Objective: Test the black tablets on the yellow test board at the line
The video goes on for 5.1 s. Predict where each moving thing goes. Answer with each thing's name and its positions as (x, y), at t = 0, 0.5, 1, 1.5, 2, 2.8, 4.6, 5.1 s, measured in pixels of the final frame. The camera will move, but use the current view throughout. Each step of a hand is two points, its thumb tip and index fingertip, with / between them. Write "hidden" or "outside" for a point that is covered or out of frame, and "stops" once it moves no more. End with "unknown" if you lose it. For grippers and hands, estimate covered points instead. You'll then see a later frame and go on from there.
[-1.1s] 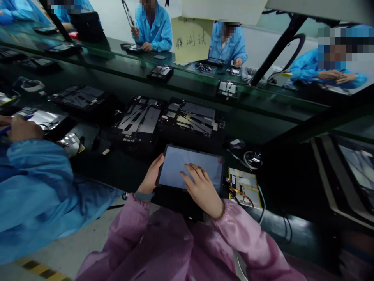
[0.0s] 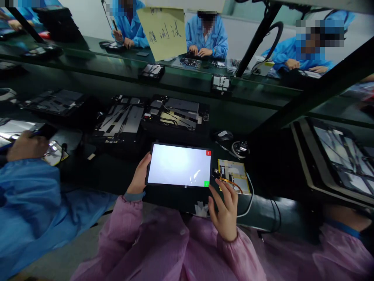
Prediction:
white cable: (249, 208) (249, 208) (249, 208) (247, 215) (265, 219) (250, 207) (252, 218) (234, 221)
black cable: (278, 216) (278, 216) (278, 216) (278, 216) (278, 216) (278, 216) (278, 216) (274, 226)
right hand: (211, 197)/(208, 186) (201, 198)/(197, 188) (184, 198)/(180, 187) (253, 197)/(249, 187) (246, 180)/(241, 177) (220, 171)/(217, 172) (249, 180)/(245, 175) (266, 236)/(263, 240)

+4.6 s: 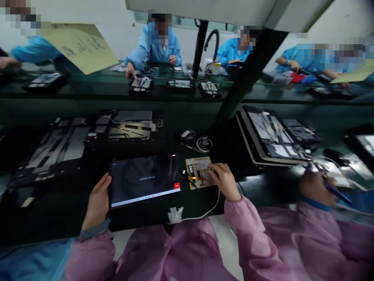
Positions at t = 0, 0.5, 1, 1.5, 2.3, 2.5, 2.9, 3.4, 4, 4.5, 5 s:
black tablet: (144, 180) (144, 180) (145, 180) (144, 181) (142, 182) (143, 181) (153, 176) (153, 173) (152, 174) (151, 175) (149, 176)
white cable: (216, 205) (207, 208) stops
black cable: (242, 190) (241, 203) (218, 183) (210, 169) (209, 168) (209, 167) (193, 181) (191, 174) (188, 166) stops
right hand: (211, 170)/(208, 166) (236, 215)/(235, 220) (214, 193)/(210, 191) (188, 170)/(190, 172) (183, 170)/(186, 174) (183, 170)/(186, 173) (181, 168)/(188, 172) unknown

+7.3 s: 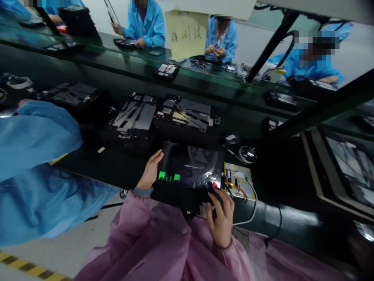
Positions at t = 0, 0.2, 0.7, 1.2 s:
right hand: (210, 203)/(208, 193) (208, 200)/(206, 191) (204, 198)/(200, 190) (213, 196)/(214, 185)

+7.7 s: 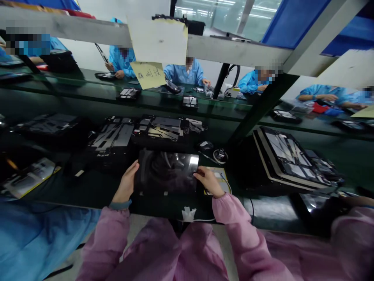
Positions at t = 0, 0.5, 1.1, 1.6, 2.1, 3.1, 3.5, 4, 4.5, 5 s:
black tablet: (167, 173) (171, 175) (170, 180) (167, 181) (167, 181) (167, 181) (167, 181) (167, 181) (167, 181) (164, 185)
orange connector wires: (207, 184) (207, 184) (210, 185) (219, 189) (213, 191) (205, 182) hidden hidden hidden (214, 192)
left hand: (139, 163)/(140, 158) (142, 163)/(142, 160) (154, 169)/(153, 161) (213, 189)/(213, 188) (210, 193)/(211, 195) (201, 178)/(199, 176) (198, 180)/(199, 178) (196, 182)/(199, 179) (197, 180)/(199, 179) (141, 186)/(141, 181)
right hand: (195, 173)/(196, 173) (208, 170)/(206, 170) (215, 186)/(215, 192) (221, 190)/(219, 194) (216, 195)/(213, 198) (209, 178)/(207, 179) (203, 180)/(204, 177) (199, 180)/(205, 177) (201, 182)/(204, 177) (191, 180)/(191, 173)

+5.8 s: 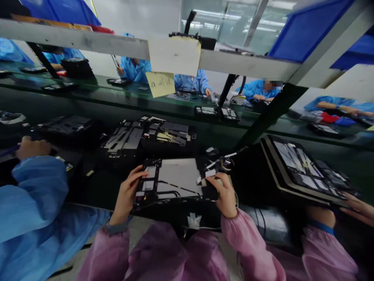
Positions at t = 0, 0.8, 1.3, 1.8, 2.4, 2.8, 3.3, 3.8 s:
blue pen: hidden (289, 221) (276, 216) (268, 212) (216, 198) (216, 197) (277, 225) (274, 212)
left hand: (143, 179)/(147, 175) (151, 183)/(153, 175) (155, 203)/(161, 201) (182, 205)/(188, 191) (194, 203)/(195, 186) (194, 202)/(195, 187) (199, 206)/(204, 194) unknown
right hand: (212, 185)/(204, 179) (189, 194)/(192, 179) (254, 220)/(246, 204) (284, 222)/(280, 217) (200, 190)/(198, 196) (201, 190)/(199, 198) (283, 225)/(282, 220) (269, 221)/(267, 213)

